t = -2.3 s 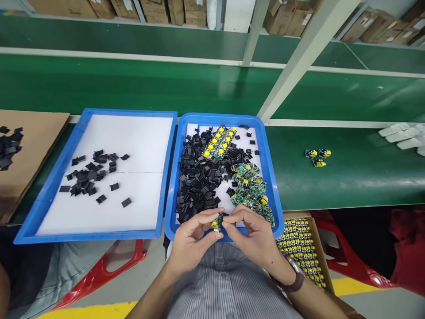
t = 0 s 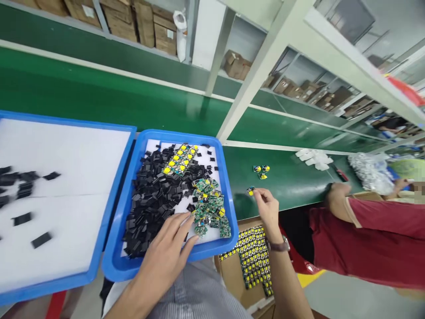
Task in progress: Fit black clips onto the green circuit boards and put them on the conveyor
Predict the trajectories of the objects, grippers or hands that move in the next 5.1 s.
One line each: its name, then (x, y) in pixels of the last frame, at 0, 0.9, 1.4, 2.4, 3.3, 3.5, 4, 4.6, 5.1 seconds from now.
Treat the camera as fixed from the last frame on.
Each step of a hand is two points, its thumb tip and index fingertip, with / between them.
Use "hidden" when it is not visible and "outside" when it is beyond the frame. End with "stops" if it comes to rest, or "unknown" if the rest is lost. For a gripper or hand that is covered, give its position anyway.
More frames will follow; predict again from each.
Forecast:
green circuit board with yellow part: (250, 191) (261, 187) stops
green circuit board with yellow part: hidden (178, 215) (173, 215) (174, 228) (177, 241) (176, 246) (175, 253) (178, 262) (177, 262)
black plastic clip: hidden hidden hidden (180, 229) (183, 240) (182, 243) (181, 251) (187, 255) (187, 253)
left hand: (196, 237)/(197, 216) (165, 226)/(170, 217) (172, 221)/(176, 203) (171, 237)/(173, 221) (183, 256)/(181, 229) (185, 261)/(183, 234) (186, 260)/(187, 237) (185, 265)/(190, 247) (186, 264)/(185, 247)
right hand: (253, 192)/(251, 195) (194, 212)/(191, 213) (190, 210)/(186, 208) (185, 232)/(181, 227) (189, 243)/(181, 242) (188, 246)/(180, 249) (188, 251)/(179, 256) (190, 253)/(187, 254) (190, 251)/(189, 249)

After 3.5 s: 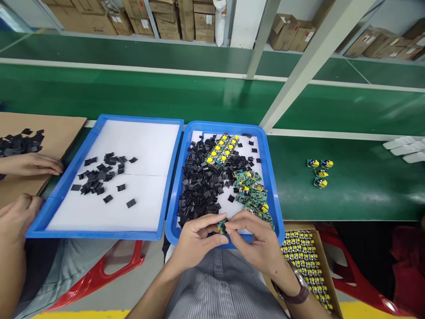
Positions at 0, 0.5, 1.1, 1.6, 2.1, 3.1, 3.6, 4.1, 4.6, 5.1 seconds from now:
green circuit board with yellow part: (222, 227) (222, 231) (229, 240) (230, 239) (231, 238) (219, 232) (219, 231) (299, 195) (309, 159) (308, 162)
black plastic clip: (226, 225) (225, 232) (231, 237) (231, 235) (231, 234) (219, 229) (217, 228) hidden hidden hidden
left hand: (229, 241)/(226, 217) (229, 241)/(231, 221) (228, 244)/(234, 231) (229, 244)/(230, 230) (228, 242)/(228, 228) (216, 236)/(215, 223) (216, 235)/(217, 223) (227, 223)/(229, 205) (222, 222)/(227, 213) (240, 228)/(243, 217)
right hand: (231, 229)/(225, 230) (231, 233)/(224, 236) (233, 235)/(230, 236) (233, 234)/(232, 232) (234, 234)/(231, 226) (223, 240)/(220, 227) (221, 242)/(218, 228) (303, 194)/(295, 193) (303, 158)/(309, 154) (243, 207)/(237, 201)

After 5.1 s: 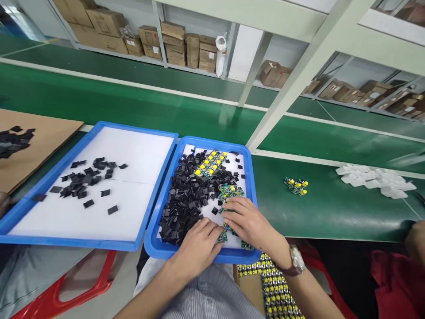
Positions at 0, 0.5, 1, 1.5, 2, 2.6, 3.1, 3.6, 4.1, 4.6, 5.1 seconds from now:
green circuit board with yellow part: (221, 235) (182, 232) (175, 231) (196, 235) hidden hidden (216, 231) (214, 228) (201, 238) (218, 227) (219, 224)
black plastic clip: hidden hidden hidden (199, 229) hidden hidden (238, 236) (224, 229) (208, 236) (220, 226) (220, 224)
left hand: (222, 243)/(226, 231) (184, 238)/(186, 221) (184, 227)/(190, 224) (198, 227)/(202, 228) (165, 233)/(166, 234) (186, 259)/(186, 258) (222, 237)/(218, 214) (218, 238)/(214, 220) (202, 249)/(205, 229) (214, 237)/(223, 223) (215, 234)/(223, 221)
right hand: (226, 220)/(220, 214) (216, 210)/(212, 212) (213, 212)/(215, 216) (201, 239)/(194, 231) (169, 237)/(168, 233) (192, 258)/(187, 260) (244, 238)/(245, 238) (229, 234)/(227, 231) (212, 241)/(209, 239) (224, 233)/(221, 231) (225, 228)/(222, 228)

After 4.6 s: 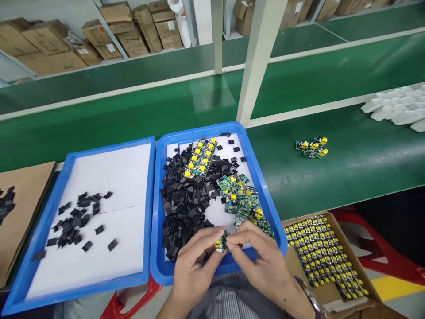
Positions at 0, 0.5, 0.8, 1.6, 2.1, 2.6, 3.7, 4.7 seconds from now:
green circuit board with yellow part: (221, 243) (222, 238) (216, 247) (212, 260) (212, 256) (216, 260) (301, 155) (303, 158)
black plastic clip: (225, 238) (225, 233) (219, 244) (213, 264) (210, 258) (207, 265) hidden hidden
left hand: (223, 250)/(226, 234) (224, 244)/(227, 229) (219, 257)/(217, 242) (212, 271)/(214, 260) (208, 269)/(203, 252) (209, 271)/(204, 254) (194, 254)/(201, 239) (212, 199)/(213, 200)
right hand: (232, 245)/(226, 246) (233, 237)/(228, 239) (227, 251)/(221, 254) (220, 266)/(212, 271) (216, 280)/(209, 261) (215, 277)/(206, 268) (304, 152)/(300, 152) (215, 239)/(220, 237)

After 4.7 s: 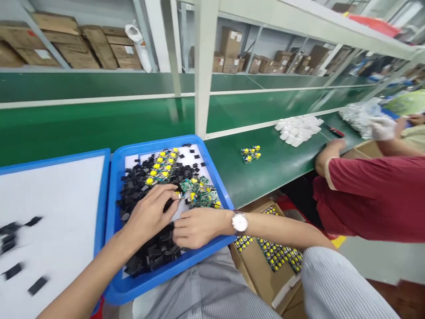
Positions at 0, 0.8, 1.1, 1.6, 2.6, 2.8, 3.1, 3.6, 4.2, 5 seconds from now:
green circuit board with yellow part: (185, 188) (129, 271) (123, 279) (141, 269) (174, 253) (171, 254) (170, 259) (167, 263) stops
black plastic clip: hidden hidden (164, 240) (163, 249) (184, 248) (180, 252) (176, 253) (171, 256) stops
left hand: (176, 200)/(177, 202) (123, 278)/(130, 261) (116, 280)/(132, 261) (151, 264)/(158, 263) (174, 267)/(173, 243) (177, 266)/(171, 245) (176, 271)/(169, 255) (173, 270)/(168, 256) stops
right hand: (180, 240)/(186, 239) (175, 244)/(171, 246) (167, 239)/(165, 243) (169, 249)/(163, 247) (189, 248)/(181, 244) (186, 251)/(179, 251) (183, 253)/(177, 252) (178, 259)/(171, 260) (174, 256)/(171, 261) (174, 260)/(170, 264)

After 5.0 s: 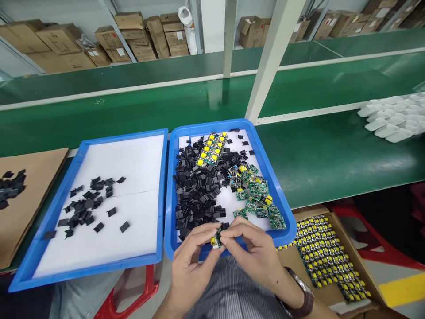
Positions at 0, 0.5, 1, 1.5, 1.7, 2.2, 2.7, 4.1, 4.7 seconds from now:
green circuit board with yellow part: (216, 239) (218, 237) (216, 239) (211, 244) (207, 245) (270, 195) (313, 158) (311, 164) (311, 164)
green circuit board with yellow part: (240, 214) (240, 214) (240, 214) (240, 214) (240, 214) (240, 214) (240, 214) (208, 231) (214, 230)
black plastic clip: hidden hidden hidden hidden hidden hidden hidden (217, 221) (231, 219)
left hand: (220, 247)/(219, 235) (221, 246)/(221, 232) (216, 245)/(222, 229) (217, 245)/(219, 229) (215, 246)/(215, 229) (216, 237)/(214, 216) (215, 213)/(221, 203) (205, 239)/(205, 225) (217, 240)/(216, 219)
right hand: (225, 238)/(222, 241) (226, 237)/(220, 242) (223, 238)/(219, 230) (226, 249)/(223, 234) (222, 251)/(220, 240) (271, 197)/(269, 192) (305, 146)/(298, 151) (223, 223)/(217, 215) (225, 232)/(223, 212)

